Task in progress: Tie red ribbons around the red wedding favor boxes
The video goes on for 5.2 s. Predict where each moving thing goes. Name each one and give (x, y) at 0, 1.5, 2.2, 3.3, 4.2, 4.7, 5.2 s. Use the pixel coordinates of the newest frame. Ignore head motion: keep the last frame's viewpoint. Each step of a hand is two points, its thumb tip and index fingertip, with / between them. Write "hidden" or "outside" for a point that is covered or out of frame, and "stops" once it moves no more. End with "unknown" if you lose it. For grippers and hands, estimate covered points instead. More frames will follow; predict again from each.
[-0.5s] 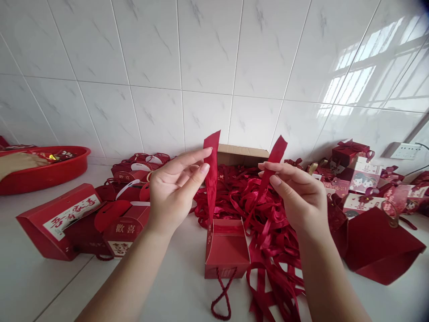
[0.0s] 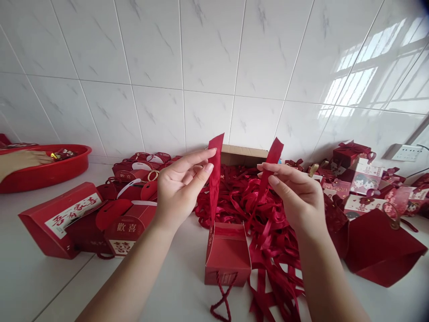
red satin ribbon: (214, 186) (233, 185) (231, 199) (234, 200) (234, 226) (232, 231) (232, 233)
left hand: (214, 168)/(214, 152) (234, 190)/(227, 164) (231, 197)/(234, 179) (213, 198)/(223, 163) (180, 234)/(175, 246) (172, 244)/(173, 255) (173, 246)/(175, 256)
right hand: (271, 179)/(267, 167) (241, 197)/(241, 163) (243, 198)/(234, 200) (259, 204)/(250, 198) (290, 249)/(286, 251) (301, 254)/(298, 255) (307, 258)/(306, 263)

